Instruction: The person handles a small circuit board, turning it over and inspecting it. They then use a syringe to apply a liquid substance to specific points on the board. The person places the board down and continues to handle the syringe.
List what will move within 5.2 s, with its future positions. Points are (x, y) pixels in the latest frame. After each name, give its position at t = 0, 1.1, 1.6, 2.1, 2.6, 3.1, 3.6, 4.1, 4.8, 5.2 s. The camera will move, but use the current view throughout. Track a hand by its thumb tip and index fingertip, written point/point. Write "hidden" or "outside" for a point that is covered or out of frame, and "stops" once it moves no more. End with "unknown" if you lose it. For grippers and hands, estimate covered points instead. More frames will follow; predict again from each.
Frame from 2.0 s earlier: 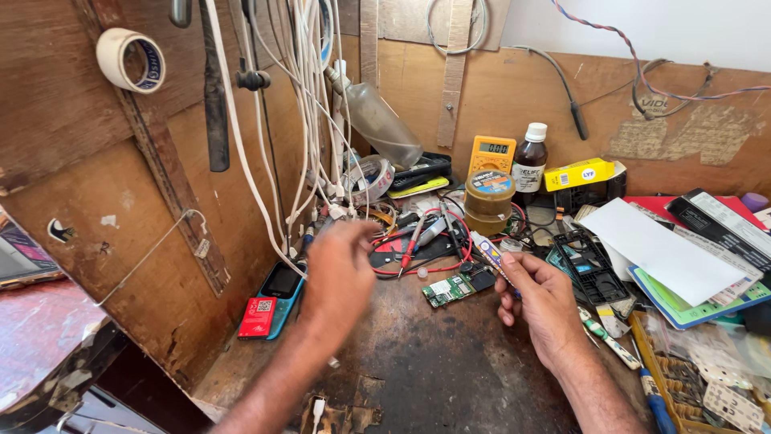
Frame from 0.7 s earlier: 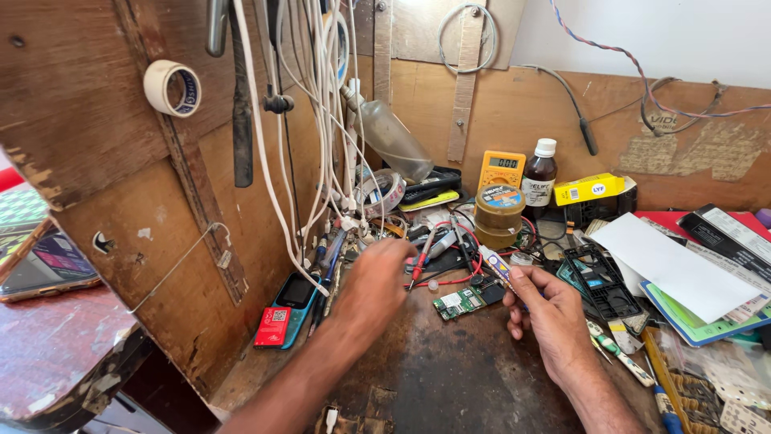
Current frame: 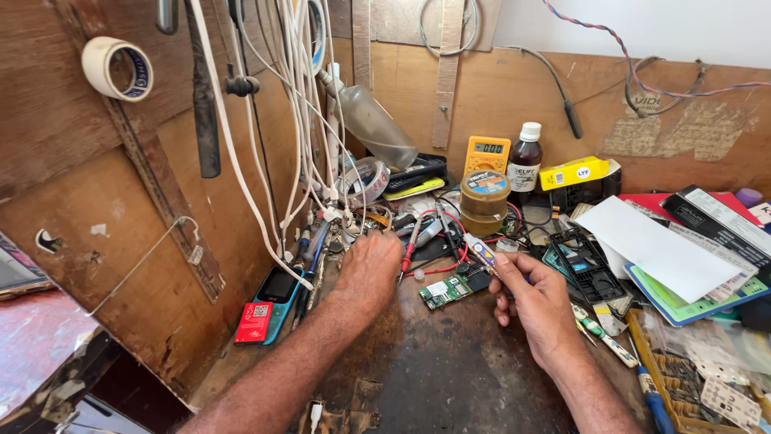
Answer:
round blue syringe end cap: hidden hidden hidden hidden (511, 298) (511, 297) (508, 298) (513, 299) (506, 268) (507, 263)
left hand: (379, 263)/(383, 254) (440, 231)/(444, 237) (449, 236)/(449, 237) (458, 230)/(460, 230) (460, 225)/(464, 225) (461, 224)/(459, 232) (459, 222)/(463, 229) (461, 225)/(462, 236) (428, 230)/(439, 245) (441, 247)/(455, 262)
right hand: (499, 259)/(488, 270) (496, 264)/(480, 273) (494, 265)/(479, 280) (503, 260)/(489, 278) (504, 258)/(488, 275) (507, 256)/(490, 272) (504, 257)/(491, 277) (504, 258)/(480, 274) (516, 261)/(486, 250) (521, 255)/(490, 249)

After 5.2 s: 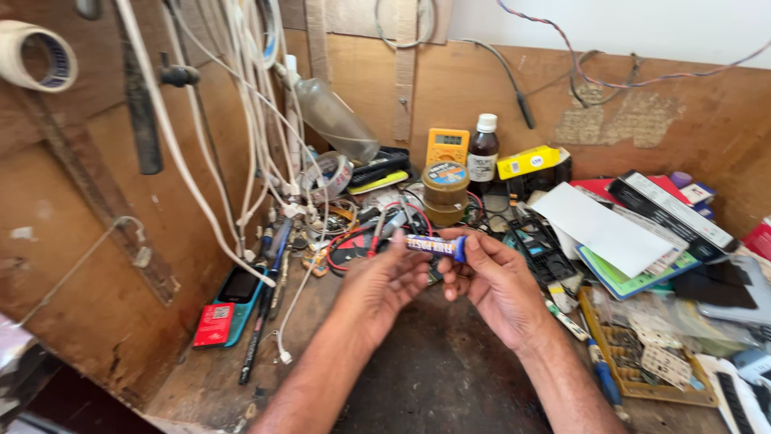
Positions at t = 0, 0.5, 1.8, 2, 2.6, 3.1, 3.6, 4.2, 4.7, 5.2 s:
flux paste syringe barrel: (431, 245) (424, 244) (404, 242) (408, 245) (436, 258) (481, 254) (461, 262) (441, 276) (434, 279) (432, 280)
small green circuit board: (411, 277) (411, 277) (411, 277) (411, 277) (411, 277) (411, 277) (385, 281) (385, 275) stops
round blue syringe end cap: (460, 248) (451, 247) (462, 252) (468, 261) (463, 279) (459, 293) stops
left hand: (399, 237)/(413, 251) (403, 231)/(405, 242) (383, 227)/(390, 234) (385, 227)/(394, 237) (407, 238)/(429, 248) (416, 252)/(436, 262) (391, 302)/(380, 261) (386, 300)/(377, 255) stops
right hand: (473, 240)/(445, 235) (440, 256)/(442, 238) (452, 259)/(459, 246) (457, 274)/(464, 257) (437, 290)/(451, 242) (477, 261)/(483, 243) (471, 255)/(478, 237) (435, 282)/(450, 252) (429, 286)/(444, 256) (426, 287)/(441, 259)

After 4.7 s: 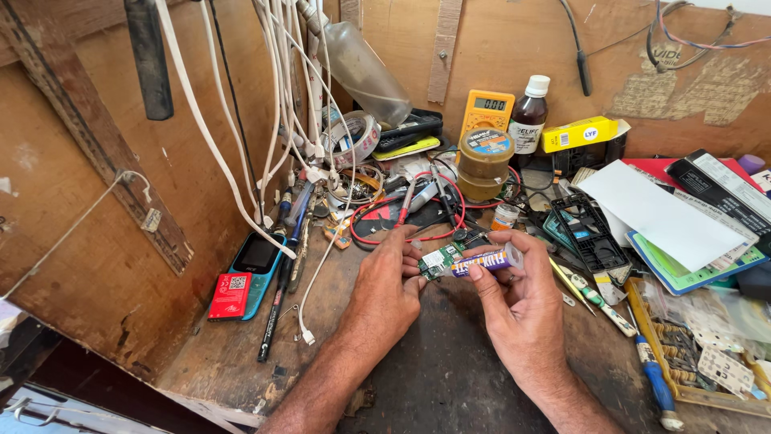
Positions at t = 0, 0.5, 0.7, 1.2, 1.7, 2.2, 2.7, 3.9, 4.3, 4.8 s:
flux paste syringe barrel: (482, 262) (479, 263) (479, 263) (484, 263) (531, 245) (566, 247) (574, 253) (561, 255) (523, 229) (453, 225)
small green circuit board: (445, 258) (444, 259) (444, 259) (445, 258) (455, 258) (456, 263) (474, 287) (460, 252) (436, 255) (436, 255)
left hand: (420, 280)/(415, 231) (419, 279)/(414, 232) (419, 279)/(414, 232) (418, 279)/(414, 233) (431, 275)/(432, 237) (406, 263)/(441, 223) (477, 270)/(462, 258) (464, 272)/(442, 244) (488, 262)/(475, 203) (445, 240)/(450, 194)
right hand: (475, 268)/(495, 236) (472, 270)/(492, 239) (473, 271)/(491, 239) (477, 270)/(495, 238) (524, 245)/(552, 219) (559, 244)/(596, 224) (564, 250)/(603, 230) (557, 251)/(595, 229) (507, 239)/(526, 200) (470, 259)/(461, 237)

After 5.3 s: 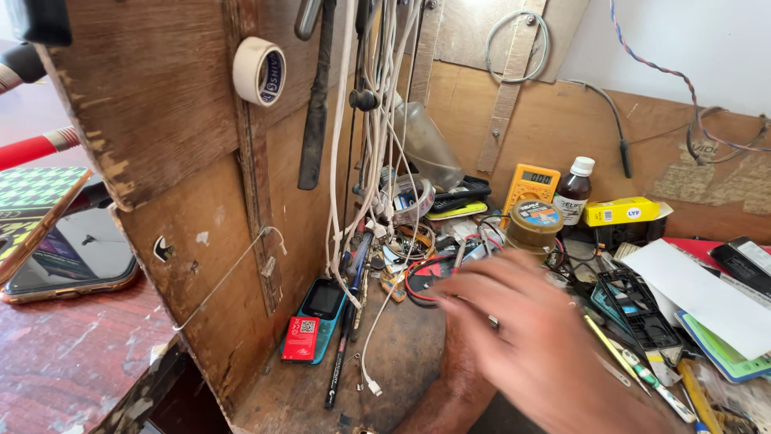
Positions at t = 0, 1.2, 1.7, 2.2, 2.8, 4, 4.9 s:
translucent syringe plunger: hidden hidden hidden (601, 302) (574, 320) (579, 329) (604, 343)
left hand: (517, 310)/(518, 283) (505, 310)/(523, 279) (504, 312)/(519, 278) (506, 302)/(522, 273) (501, 305)/(519, 275) (513, 317)/(531, 290) (528, 320)/(539, 286)
right hand: (453, 312)/(449, 294) (361, 284)/(352, 275) (375, 264)/(366, 258) (669, 304)/(645, 310) (637, 334)/(619, 328) (598, 333)/(600, 333) (715, 326)/(554, 302)

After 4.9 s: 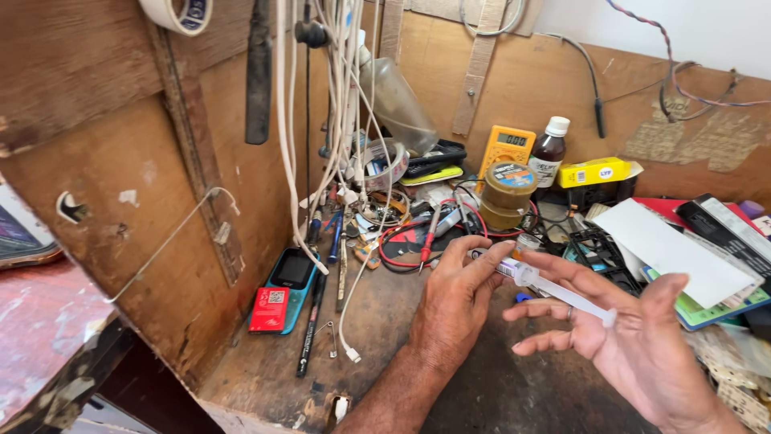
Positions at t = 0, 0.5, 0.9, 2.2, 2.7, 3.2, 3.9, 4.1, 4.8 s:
flux paste syringe barrel: (508, 268) (506, 272) (503, 274) (526, 273) (546, 272) (553, 270) (583, 268) (581, 270) (532, 271)
small green circuit board: hidden hidden hidden (476, 280) (478, 280) (482, 282) (461, 259) (459, 243) (446, 225)
translucent syringe plunger: (573, 299) (554, 297) (540, 290) (596, 286) (625, 292) (636, 298) (673, 306) (671, 307) (615, 287)
left hand: (500, 280)/(511, 245) (497, 283)/(515, 251) (489, 282)/(507, 255) (481, 310)/(458, 274) (482, 305)/(456, 275) (478, 306)/(463, 271) (462, 264)/(442, 238) (465, 242)/(451, 229) (448, 231)/(430, 183)
right hand: (683, 276)/(526, 260) (593, 279)/(528, 269) (561, 279)/(504, 274) (622, 248)/(541, 267) (661, 256)/(567, 268) (681, 267)/(580, 269) (733, 276)/(619, 271) (730, 278)/(619, 274) (649, 252)/(562, 266)

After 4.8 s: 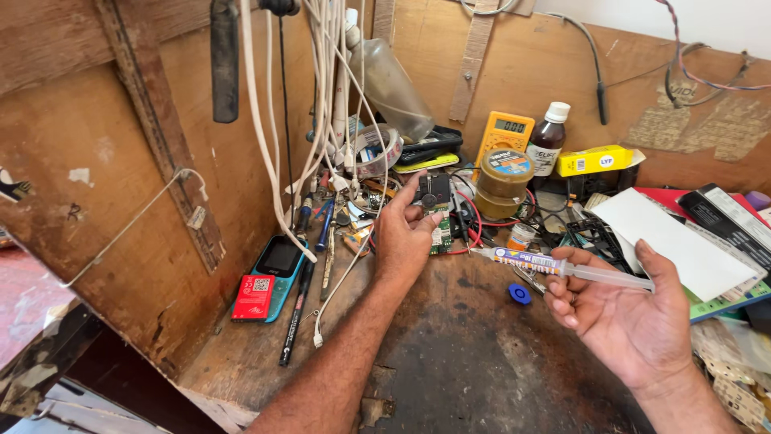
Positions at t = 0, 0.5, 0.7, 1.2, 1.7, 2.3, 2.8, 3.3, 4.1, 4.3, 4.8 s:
flux paste syringe barrel: (525, 260) (515, 260) (513, 260) (508, 262) (497, 263) stops
translucent syringe plunger: (610, 277) (594, 272) (593, 272) (585, 274) (566, 271) (568, 271) (562, 271) stops
right hand: (646, 241)/(556, 256) (624, 236)/(539, 254) (621, 238)/(538, 255) (613, 241)/(534, 258) (584, 238)/(516, 262) (585, 239)/(516, 260) (576, 237)/(511, 262) (578, 237)/(511, 261) (577, 236)/(515, 259) (575, 240)/(510, 262) (572, 231)/(509, 264)

